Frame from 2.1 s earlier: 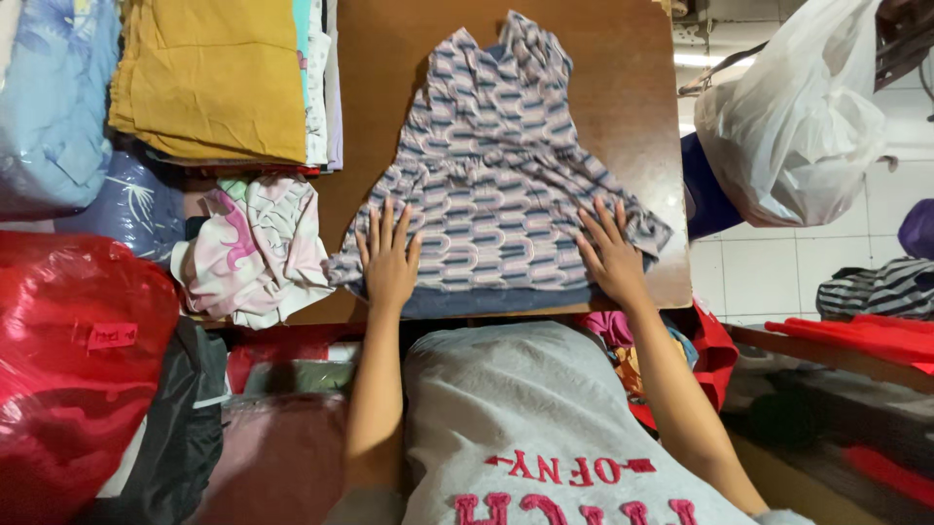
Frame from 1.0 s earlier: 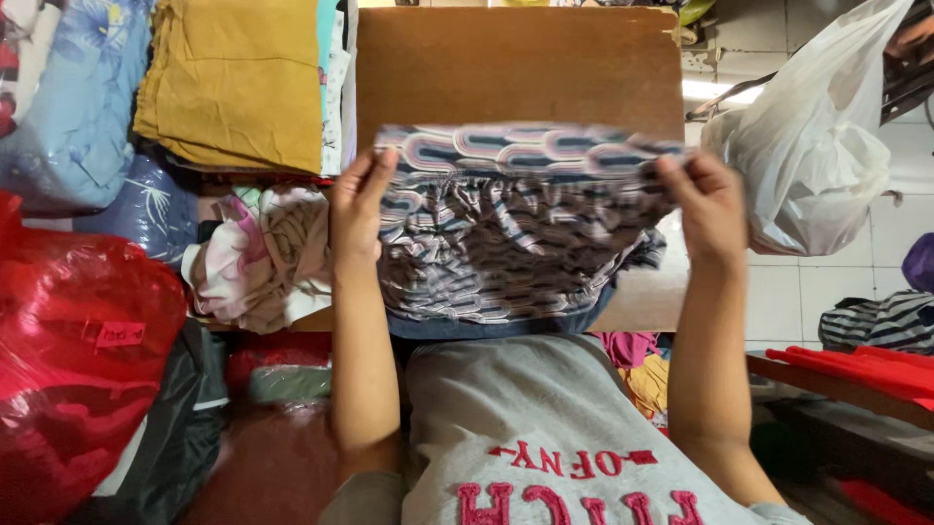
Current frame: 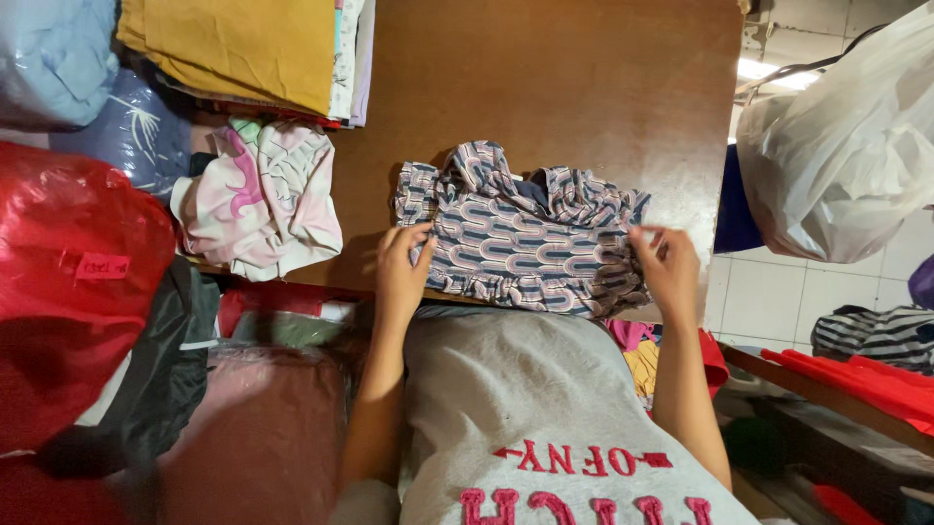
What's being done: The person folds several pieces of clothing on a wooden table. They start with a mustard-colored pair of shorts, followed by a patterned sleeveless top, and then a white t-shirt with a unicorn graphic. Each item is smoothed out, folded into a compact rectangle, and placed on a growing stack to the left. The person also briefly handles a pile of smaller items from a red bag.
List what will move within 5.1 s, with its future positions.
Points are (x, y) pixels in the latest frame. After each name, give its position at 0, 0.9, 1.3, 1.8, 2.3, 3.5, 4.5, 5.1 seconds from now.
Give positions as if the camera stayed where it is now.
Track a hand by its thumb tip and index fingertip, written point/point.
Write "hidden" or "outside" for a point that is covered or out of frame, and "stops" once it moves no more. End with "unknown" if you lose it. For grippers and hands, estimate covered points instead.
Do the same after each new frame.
left hand: (433, 244)/(427, 226) (490, 213)/(492, 187) (484, 204)/(485, 195) (505, 216)/(477, 181) (433, 199)/(417, 174) (445, 199)/(420, 192) (561, 190)/(540, 176) (579, 150)/(565, 157)
right hand: (635, 235)/(645, 237) (542, 197)/(552, 182) (503, 172)/(503, 176) (521, 180)/(512, 172) (550, 172)/(550, 154) (624, 203)/(640, 207) (590, 184)/(596, 183) (623, 198)/(635, 167)

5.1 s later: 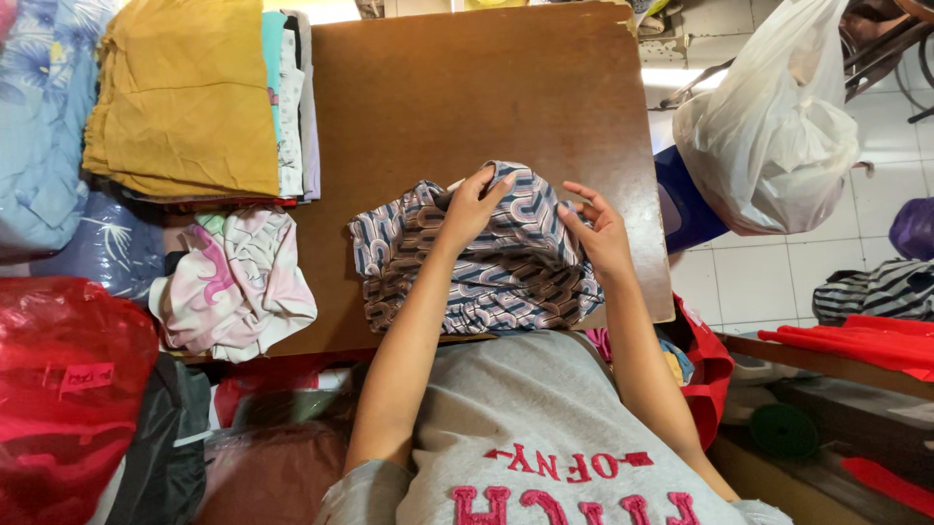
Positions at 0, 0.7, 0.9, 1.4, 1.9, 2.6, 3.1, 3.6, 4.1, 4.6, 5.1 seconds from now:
pink and navy patterned dress top: (489, 260) (489, 256) (482, 262) (497, 236) (561, 230) (812, 298) (829, 301) (745, 285) (760, 272) (644, 194) (576, 226)
left hand: (511, 179)/(502, 187) (431, 191)/(428, 173) (411, 193)/(401, 181) (426, 155)/(416, 143) (575, 91)/(582, 81) outside outside/(929, 169) (842, 194)/(856, 172) (822, 148)/(852, 135) (588, 82)/(634, 75) (438, 157)/(451, 148)
right hand: (563, 214)/(568, 183) (588, 208)/(605, 184) (539, 182)/(542, 161) (590, 154)/(593, 151) (710, 230)/(739, 213) outside outside (921, 329)/(933, 323) outside (705, 321)/(723, 295) (481, 315)/(484, 292)

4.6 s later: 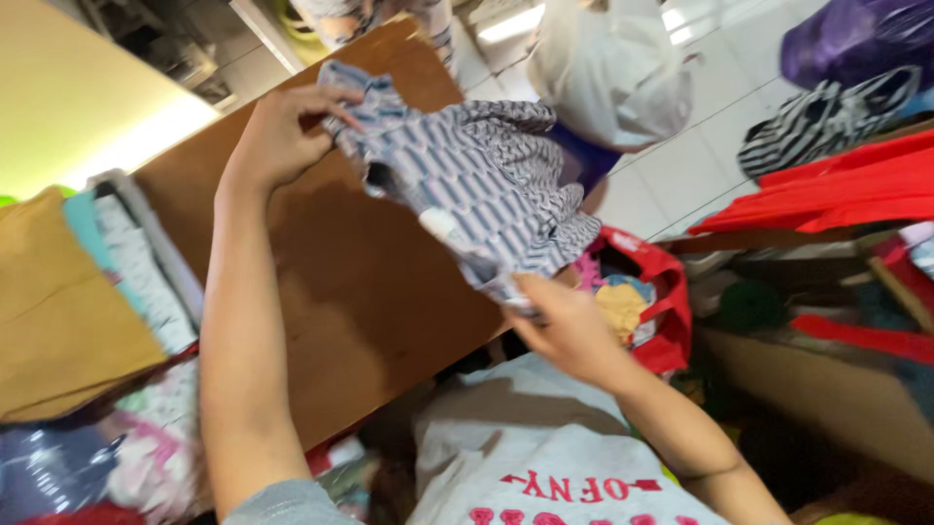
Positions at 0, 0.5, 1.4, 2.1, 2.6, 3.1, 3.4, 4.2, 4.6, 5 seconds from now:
pink and navy patterned dress top: (474, 182) (447, 228) (425, 232) (425, 232) (425, 232) (401, 240) (411, 241) (391, 248) (381, 252) (379, 247)
left hand: (317, 138)/(355, 112) (260, 242)/(267, 229) (321, 312)/(282, 290) (340, 325)/(298, 305) (303, 434)/(304, 398) (272, 428)/(258, 416) (265, 416)/(243, 412) (361, 356)/(345, 338) (371, 356)/(357, 350) (362, 359)/(362, 346)
right hand: (509, 314)/(513, 284) (360, 372)/(354, 349) (423, 273)/(434, 237) (467, 291)/(474, 250) (507, 311)/(491, 276) (403, 384)/(378, 369) (349, 400)/(326, 392) (455, 343)/(446, 315) (488, 329)/(491, 288) (533, 282)/(512, 257)

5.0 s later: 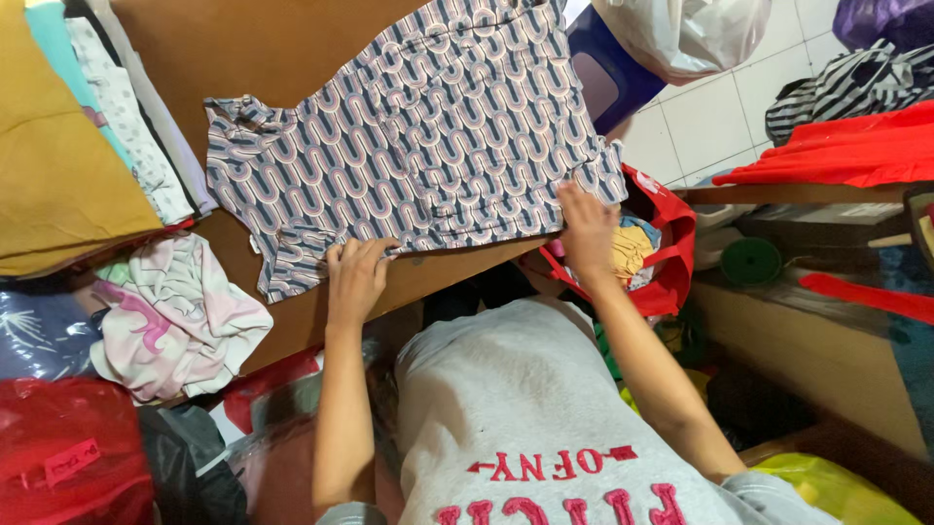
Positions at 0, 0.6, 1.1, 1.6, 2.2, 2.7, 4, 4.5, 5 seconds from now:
pink and navy patterned dress top: (416, 149) (438, 145) (422, 142) (429, 145) (420, 145) (403, 150) (430, 160) (459, 146) (455, 175)
left hand: (389, 260)/(392, 246) (380, 240)/(371, 214) (391, 222)/(368, 194) (327, 304)/(296, 299) (288, 295)/(284, 305) (268, 297)/(257, 295) (266, 226)/(222, 204) (375, 159)/(339, 123) (343, 194)/(339, 145)
right hand: (573, 217)/(560, 185) (615, 117)/(620, 105) (615, 84)/(624, 89) (522, 217)/(514, 170) (426, 275)/(404, 243) (416, 265)/(403, 233) (289, 226)/(262, 212) (420, 139)/(399, 123) (584, 8)/(566, 8)

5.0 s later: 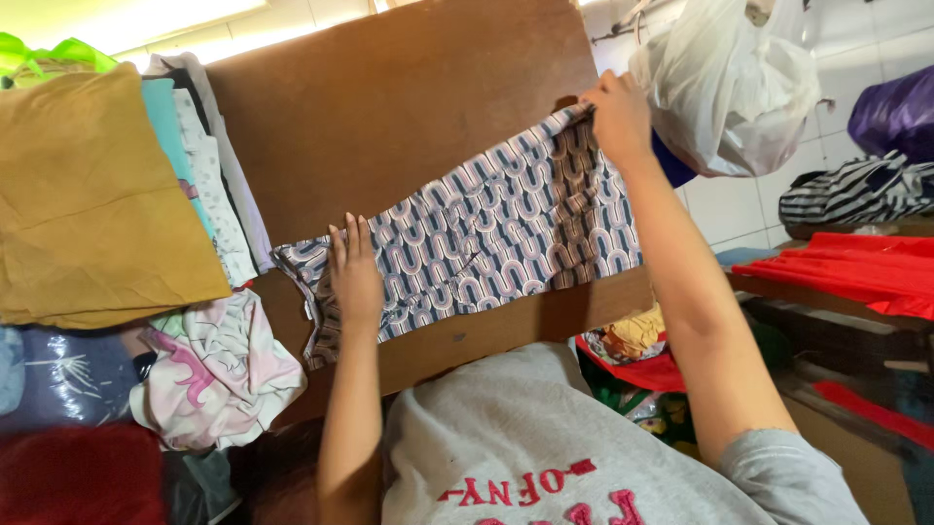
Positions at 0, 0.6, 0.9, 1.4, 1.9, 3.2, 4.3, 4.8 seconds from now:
pink and navy patterned dress top: (467, 236) (470, 250) (474, 251) (463, 257) (458, 245) (474, 252) (460, 248) (459, 249)
left hand: (355, 262)/(356, 216) (342, 292)/(364, 251) (358, 291)/(369, 262) (513, 275)/(511, 227) (503, 267)/(526, 240) (490, 258)/(490, 255) (495, 241)/(482, 200) (509, 249)/(504, 211)
right hand: (599, 104)/(582, 102) (636, 232)/(630, 212) (659, 247)/(644, 219) (596, 182)/(633, 165) (631, 185)/(649, 185) (641, 234)/(651, 240) (620, 230)/(618, 232) (604, 225)/(616, 239)

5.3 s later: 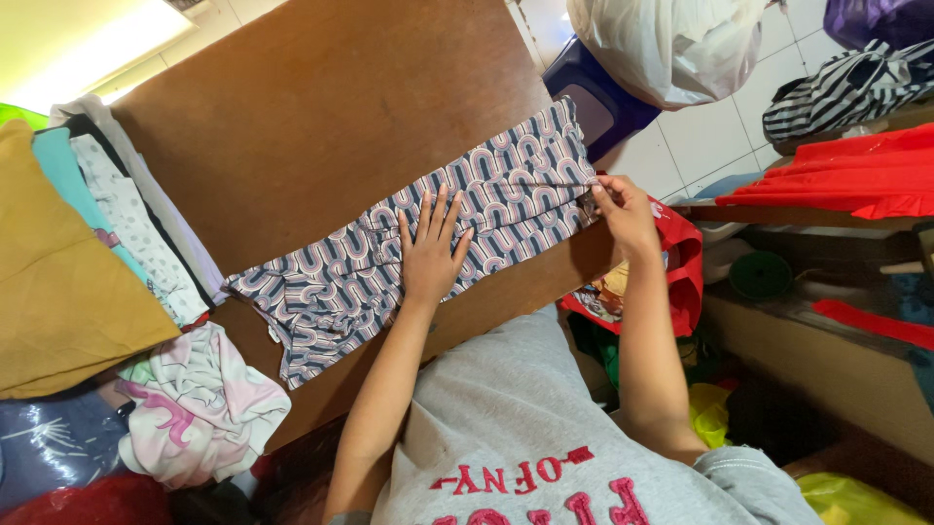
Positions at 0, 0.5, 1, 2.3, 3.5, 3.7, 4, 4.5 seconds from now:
pink and navy patterned dress top: (423, 241) (429, 238) (429, 236) (431, 235) (463, 227) (450, 239) (382, 269) (374, 260)
left hand: (470, 232)/(457, 195) (471, 233)/(458, 196) (470, 232)/(455, 194) (437, 247)/(420, 208) (503, 228)/(488, 184) (474, 217)/(455, 182) (297, 273)/(323, 246) (315, 302)/(297, 286)
right hand: (595, 186)/(590, 181) (600, 175)/(608, 190) (573, 161)/(590, 168) (526, 161)/(537, 120) (611, 119)/(631, 120) (586, 144)/(604, 122) (396, 241)/(400, 201) (395, 271)/(381, 236)

